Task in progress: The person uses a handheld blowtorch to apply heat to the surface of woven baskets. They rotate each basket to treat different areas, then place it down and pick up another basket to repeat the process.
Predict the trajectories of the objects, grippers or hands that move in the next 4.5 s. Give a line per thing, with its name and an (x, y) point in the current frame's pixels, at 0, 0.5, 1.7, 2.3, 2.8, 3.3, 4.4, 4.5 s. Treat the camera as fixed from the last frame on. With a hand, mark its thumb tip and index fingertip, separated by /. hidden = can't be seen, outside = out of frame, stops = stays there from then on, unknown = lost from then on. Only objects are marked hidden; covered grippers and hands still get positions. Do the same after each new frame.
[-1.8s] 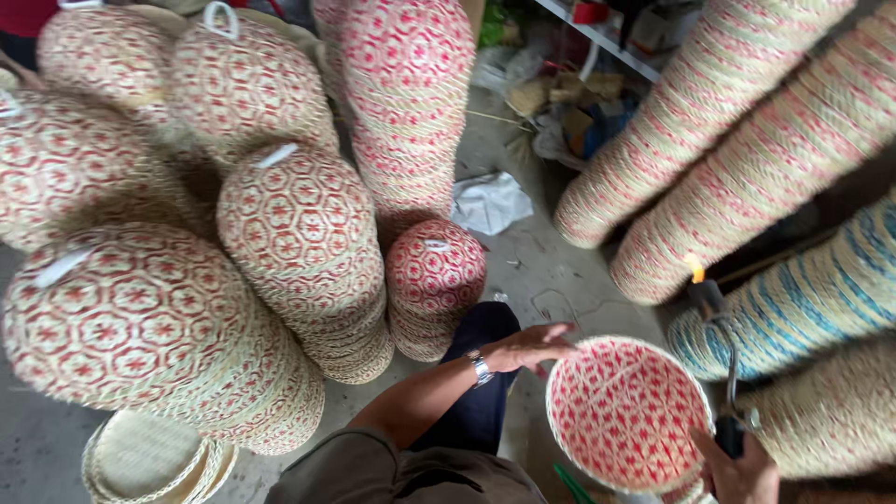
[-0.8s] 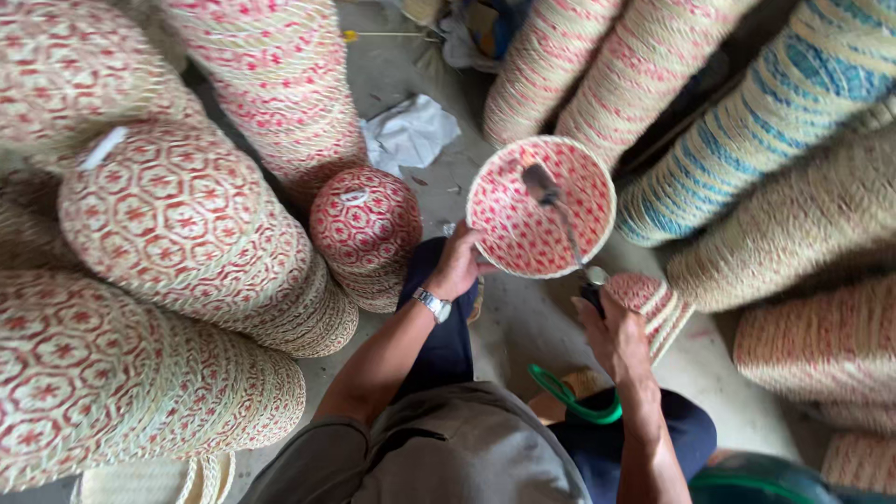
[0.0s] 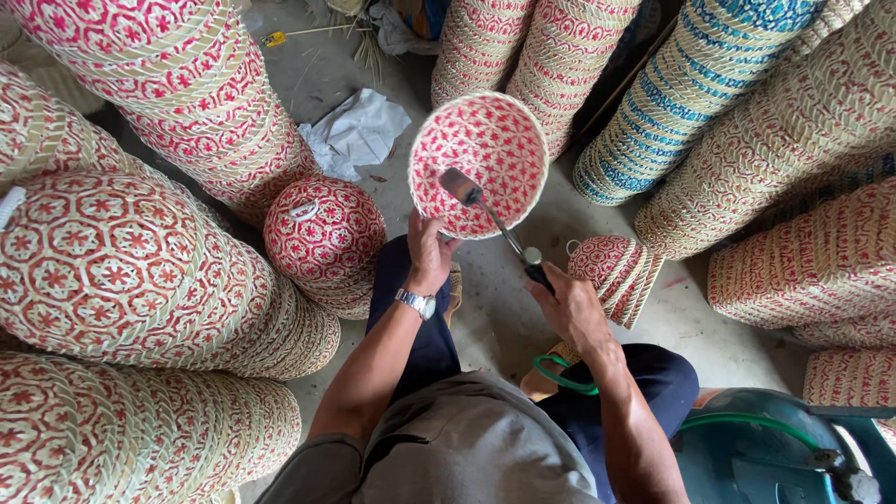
gas blowtorch with green hose: (504, 231) (531, 218) (589, 235) (594, 238) (547, 243) (605, 275) (588, 259) (590, 258)
red patterned woven basket: (479, 165) (481, 168) (478, 166) (490, 187) (502, 204) (475, 179) (494, 196) (493, 196)
left hand: (441, 218)/(430, 196) (443, 221)/(424, 198) (433, 207)/(425, 176) (442, 207)/(437, 188) (454, 178)/(448, 176) (447, 143)/(444, 127) (474, 189)/(479, 172) (470, 186)/(475, 173)
right hand: (530, 284)/(538, 274) (540, 272)/(556, 277) (597, 298)/(598, 319) (606, 313)/(603, 329) (573, 305)/(575, 318) (632, 340)/(624, 362) (610, 317)/(609, 337) (612, 314)/(612, 338)

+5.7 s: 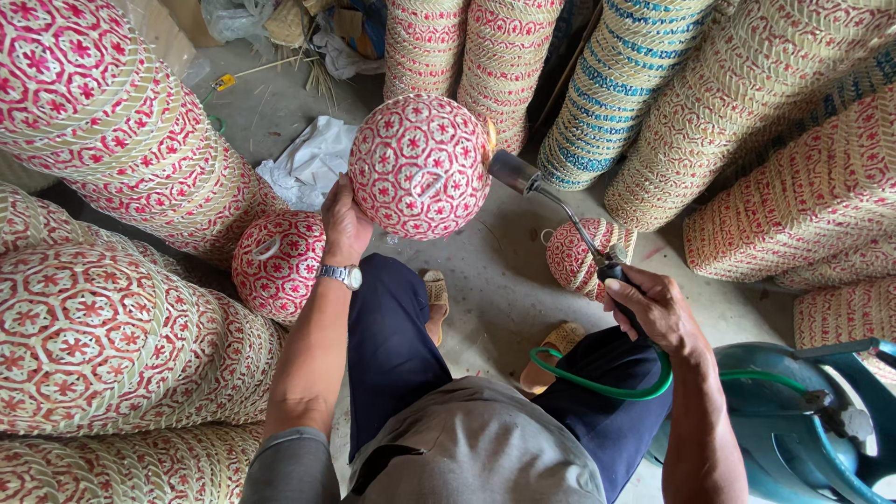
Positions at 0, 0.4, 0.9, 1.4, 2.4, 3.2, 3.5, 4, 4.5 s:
gas blowtorch with green hose: (577, 224) (570, 231) (538, 252) (577, 226) (584, 201) (562, 250) (576, 226) (566, 228) (599, 210)
red patterned woven basket: (419, 167) (418, 158) (425, 149) (426, 153) (435, 183) (392, 154) (298, 188) (286, 235) (284, 244)
left hand: (342, 177)/(356, 169) (351, 186)/(364, 173) (361, 178)/(372, 162) (360, 166)/(371, 163) (372, 174)/(384, 169) (356, 185)/(360, 171) (268, 239)/(265, 223) (258, 285)/(257, 277) (310, 230)/(243, 216)
right hand: (609, 283)/(608, 306) (601, 292)/(601, 313) (579, 311)/(584, 330) (604, 286)/(603, 306) (621, 253)/(626, 276) (595, 296)/(592, 308) (600, 280)/(594, 288) (589, 279)/(583, 291) (615, 276)/(606, 278)

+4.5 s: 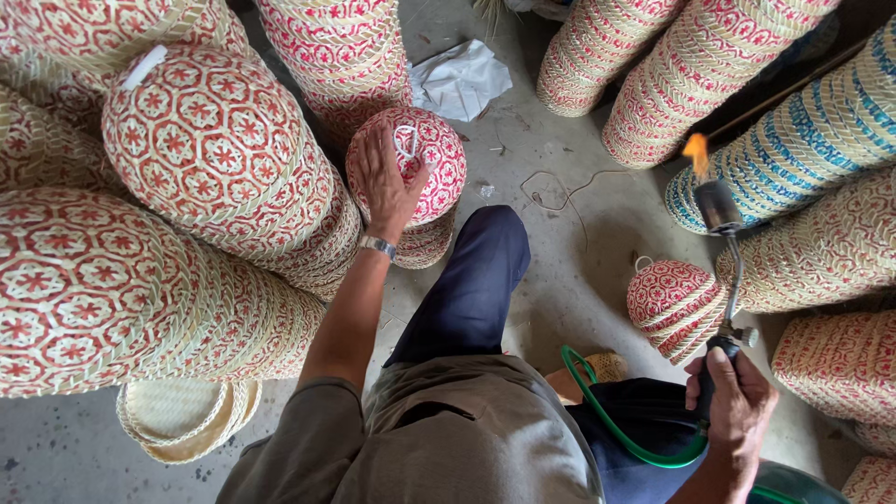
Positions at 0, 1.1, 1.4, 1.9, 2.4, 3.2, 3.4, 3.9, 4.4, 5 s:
gas blowtorch with green hose: (736, 280) (795, 319) (809, 342) (804, 316) (769, 275) (750, 268) (741, 261) (729, 257) (747, 267) (752, 301)
red patterned woven basket: (409, 165) (406, 168) (388, 181) stops
red patterned woven basket: hidden hidden hidden hidden hidden hidden (547, 300) (547, 299) (519, 303) (553, 287)
small nested stack of red woven baskets: (678, 309) (678, 309) (678, 309) (678, 309) (661, 316) (557, 302) (578, 299) (572, 303) (579, 312) (579, 330)
left hand: (432, 163)/(383, 122) (401, 136)/(380, 114) (412, 146)/(377, 111) (627, 317)/(647, 305) (655, 383)/(680, 382) (520, 311)/(522, 307) (565, 309)/(563, 310) (594, 296)/(581, 299) (563, 306)/(531, 301) (546, 288)/(541, 263)
right hand: (717, 351)/(704, 348) (750, 378)/(736, 380) (761, 395)/(741, 400) (757, 363)/(744, 366) (745, 335)/(736, 342) (731, 327)/(717, 322) (723, 322)/(712, 329) (712, 316)/(700, 322) (722, 321)/(714, 327) (721, 343)/(701, 352)

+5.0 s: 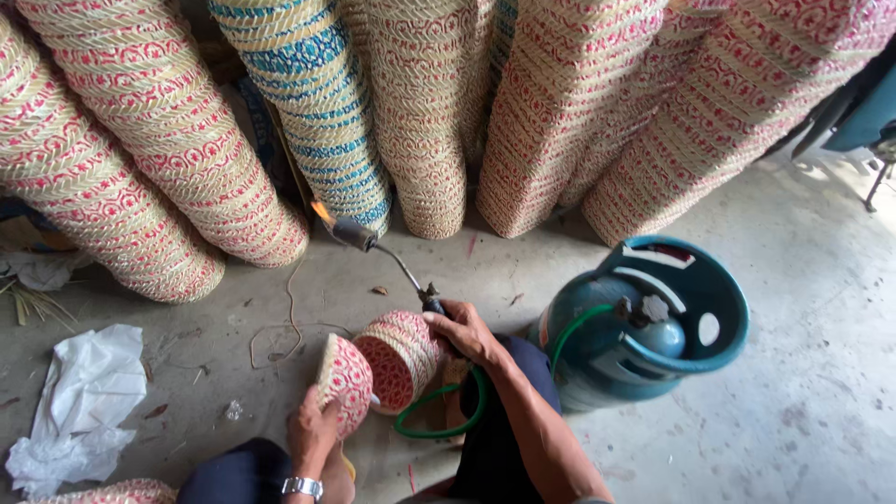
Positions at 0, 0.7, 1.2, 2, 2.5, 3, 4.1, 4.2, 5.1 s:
gas blowtorch with green hose: (403, 269) (379, 362) (385, 364) (378, 392) (388, 356) (387, 354) (382, 395) (387, 377) (345, 400)
red patterned woven basket: (344, 386) (230, 376) (197, 380) (181, 363) (205, 388) (218, 410) (203, 380) (202, 379) (217, 372)
left hand: (339, 398)/(316, 387) (129, 425)/(166, 438) (81, 459)/(113, 418) (90, 446)/(111, 401) (65, 430)/(109, 441) (105, 419)/(131, 440) (99, 435)/(131, 406) (106, 436)/(136, 407) (178, 410)/(185, 384)
right hand: (425, 315)/(431, 327) (440, 418)/(456, 432) (443, 416)/(459, 430) (444, 434)/(464, 447) (452, 395)/(466, 408) (449, 385)/(469, 401) (443, 421)/(468, 431) (446, 406)/(470, 418) (411, 428)/(438, 433)

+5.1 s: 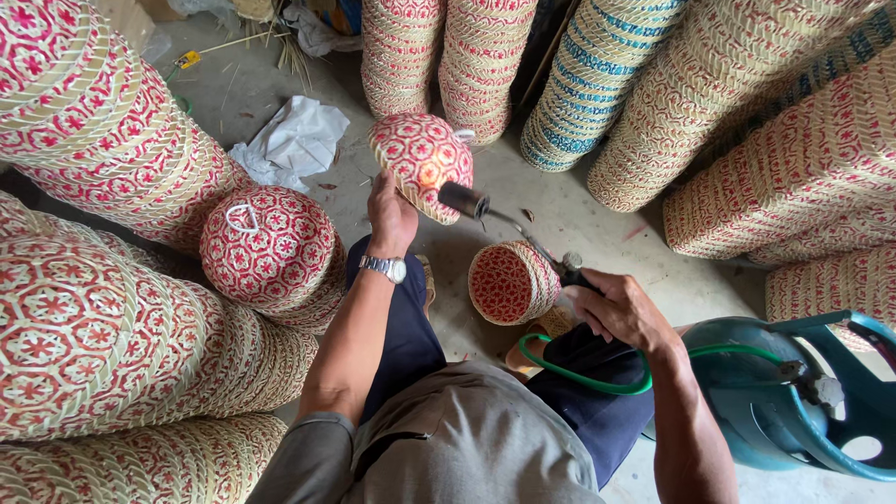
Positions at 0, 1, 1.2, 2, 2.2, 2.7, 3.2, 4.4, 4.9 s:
gas blowtorch with green hose: (529, 237) (558, 218) (580, 192) (555, 215) (562, 205) (570, 184) (583, 170) (552, 212) (504, 234)
red patterned woven basket: (421, 165) (444, 173) (443, 186) (446, 175) (417, 159) (438, 168) (472, 188) (486, 222) (461, 182)
left hand: (384, 171)/(396, 158) (413, 170)/(421, 179) (397, 176)/(411, 183) (439, 200)/(443, 203) (439, 217)/(440, 204) (439, 245)/(450, 231) (490, 264)/(493, 251) (431, 236)/(436, 224) (422, 228)/(415, 209)
right hand: (568, 289)/(581, 310) (605, 266)/(613, 289) (620, 244)/(626, 272) (592, 266)/(599, 288) (597, 264)/(605, 283) (594, 237)/(601, 256) (556, 228)/(567, 237) (581, 276)/(575, 281) (525, 282)/(536, 283)

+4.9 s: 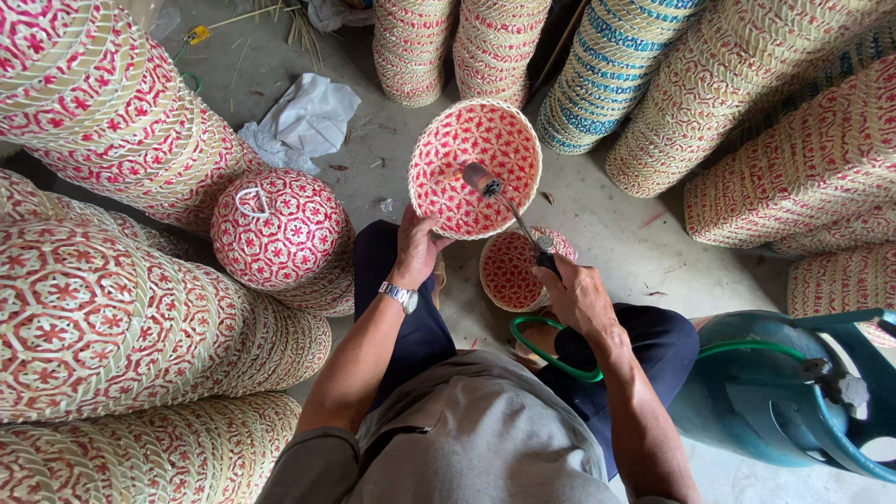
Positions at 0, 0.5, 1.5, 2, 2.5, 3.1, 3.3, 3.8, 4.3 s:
gas blowtorch with green hose: (518, 223) (516, 230) (522, 251) (564, 220) (525, 214) (544, 221) (514, 215) (576, 234) (591, 233)
red patterned woven basket: (475, 168) (439, 141) (419, 142) (447, 154) (488, 172) (478, 153) (492, 162) (459, 137) (450, 151)
left hand: (434, 215)/(427, 196) (410, 202)/(390, 180) (417, 204)/(396, 192) (427, 214)/(409, 202) (448, 220)/(444, 206) (433, 191)/(427, 175) (444, 198)/(438, 181) (413, 176)/(411, 167) (392, 149)/(395, 158)
right hand: (538, 272)/(550, 273) (546, 284)/(557, 273) (551, 302)/(558, 292) (578, 276)/(595, 281) (544, 262)/(557, 261) (557, 275)/(571, 275) (532, 263)/(541, 258) (589, 298)/(590, 314) (609, 289)/(605, 315)

